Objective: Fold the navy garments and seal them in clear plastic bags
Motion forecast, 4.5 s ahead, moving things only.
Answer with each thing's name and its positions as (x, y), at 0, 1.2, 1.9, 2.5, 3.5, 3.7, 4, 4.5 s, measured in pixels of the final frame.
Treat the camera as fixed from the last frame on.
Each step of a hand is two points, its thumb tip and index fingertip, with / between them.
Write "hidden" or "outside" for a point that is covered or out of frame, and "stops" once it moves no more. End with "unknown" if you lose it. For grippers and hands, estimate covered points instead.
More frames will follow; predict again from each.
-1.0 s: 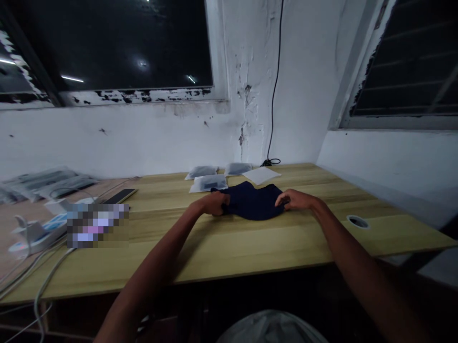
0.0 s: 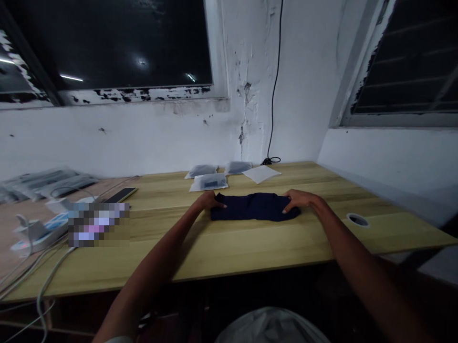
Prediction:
navy garment: (255, 207) (270, 210) (267, 211) (260, 214) (255, 209) (258, 213) (277, 235) (278, 178)
left hand: (225, 208)/(217, 204) (234, 220)/(246, 212) (241, 220)/(254, 219) (250, 204)/(250, 203) (243, 202)/(240, 201) (249, 210)/(245, 204) (263, 219)/(259, 212) (268, 189)/(266, 185)

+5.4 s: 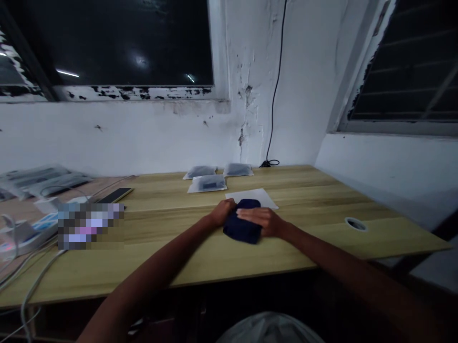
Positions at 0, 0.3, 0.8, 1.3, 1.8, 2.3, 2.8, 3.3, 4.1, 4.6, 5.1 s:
navy garment: (243, 222) (247, 219) (261, 196) (246, 215) (242, 222) (249, 212) (255, 210) (244, 204) (242, 202) (237, 198) (235, 198)
clear plastic bag: (254, 197) (251, 197) (245, 201) (251, 200) (256, 198) (244, 191) (252, 191) (246, 194) (237, 196) (235, 196) (234, 197)
right hand: (253, 225)/(240, 217) (254, 222)/(243, 213) (268, 199)/(262, 188) (254, 219)/(243, 211) (251, 224)/(236, 219) (257, 213)/(241, 204) (259, 206)/(257, 204) (246, 210)/(240, 201) (254, 208)/(249, 202) (247, 211)/(246, 213) (248, 207)/(248, 210)

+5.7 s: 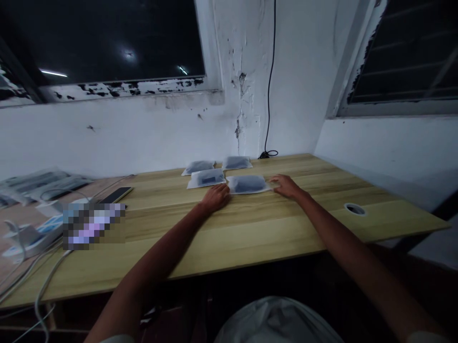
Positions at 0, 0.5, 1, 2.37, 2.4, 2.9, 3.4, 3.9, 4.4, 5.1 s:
navy garment: (248, 184) (248, 184) (249, 184) (245, 192) (245, 192) (252, 194) (253, 186) (250, 204) (250, 198) (255, 196)
clear plastic bag: (248, 184) (249, 184) (249, 184) (247, 185) (247, 186) (236, 187) (239, 183) (243, 179) stops
left hand: (230, 195)/(229, 194) (229, 195)/(229, 194) (240, 204)/(240, 205) (236, 197)/(237, 198) (236, 197)/(238, 197) (236, 194)/(233, 194) unknown
right hand: (273, 188)/(269, 183) (273, 186)/(270, 178) (244, 203)/(245, 204) (245, 202)/(244, 197) (245, 202)/(244, 197) (251, 189)/(250, 188) (258, 179)/(258, 168) (247, 202)/(243, 186) (268, 185)/(269, 171) (291, 186)/(285, 171)

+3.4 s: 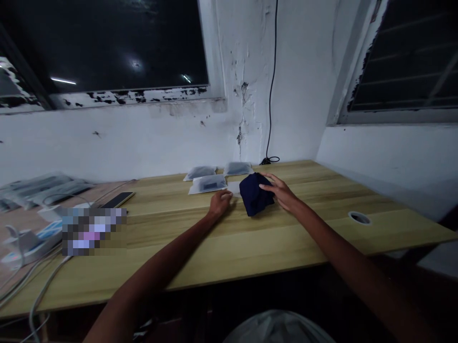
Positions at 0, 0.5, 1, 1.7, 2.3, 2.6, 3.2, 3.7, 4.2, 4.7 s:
navy garment: (255, 193) (252, 211) (252, 205) (257, 203) (255, 203) (255, 217) (254, 223) (255, 218) stops
right hand: (260, 186)/(260, 175) (249, 210)/(245, 193) (271, 192)/(271, 178) (294, 193)/(288, 178) (280, 185)/(279, 186) (275, 187)/(273, 191) (280, 206)/(269, 193) (280, 196)/(273, 183) (255, 206)/(250, 205) (253, 211)/(250, 198)

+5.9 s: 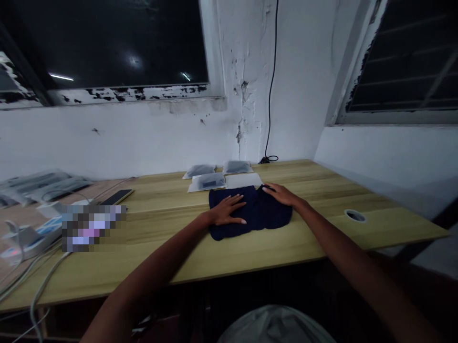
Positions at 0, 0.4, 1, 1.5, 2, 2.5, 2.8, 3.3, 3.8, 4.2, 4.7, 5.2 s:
navy garment: (251, 211) (249, 210) (247, 205) (244, 198) (250, 212) (246, 204) (246, 203) (245, 201) (248, 200) (256, 183) (260, 206) (258, 210)
left hand: (243, 220)/(246, 202) (208, 193)/(205, 197) (227, 238)/(227, 225) (227, 215)/(228, 210) (225, 220)/(226, 222) (212, 200)/(218, 196) (219, 202)/(214, 198) (214, 200)/(203, 203) (221, 202)/(218, 194) (222, 188)/(222, 186) (224, 216)/(237, 206) (230, 216)/(241, 213)
right hand: (266, 189)/(262, 183) (289, 191)/(289, 189) (286, 214)/(278, 205) (272, 198)/(271, 196) (275, 198)/(268, 194) (270, 194)/(271, 187) (270, 191)/(271, 188) (272, 199)/(279, 201) (274, 196)/(272, 191) (287, 181)/(286, 169) (288, 189)/(297, 196) (272, 189)/(267, 184)

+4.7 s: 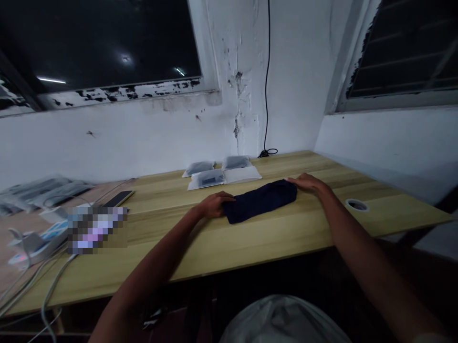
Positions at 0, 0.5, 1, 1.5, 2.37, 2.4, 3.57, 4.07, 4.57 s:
navy garment: (260, 200) (259, 204) (249, 204) (252, 213) (258, 213) (257, 211) (275, 173) (261, 173) (240, 209)
clear plastic bag: (243, 173) (243, 173) (243, 173) (243, 173) (243, 173) (243, 173) (250, 192) (252, 192) (254, 190)
left hand: (224, 212)/(237, 202) (231, 212)/(241, 208) (240, 195)/(237, 198) (247, 203)/(242, 198) (231, 196)/(230, 187) (231, 195)/(230, 186) (237, 199)/(234, 192) (241, 201)/(241, 199) (238, 191)/(240, 192)
right hand: (288, 181)/(297, 188) (271, 183)/(266, 178) (253, 202)/(245, 200) (250, 202)/(247, 191) (257, 210)/(251, 201) (256, 206)/(251, 196) (274, 177)/(277, 173) (270, 179)/(266, 166) (247, 208)/(236, 205)

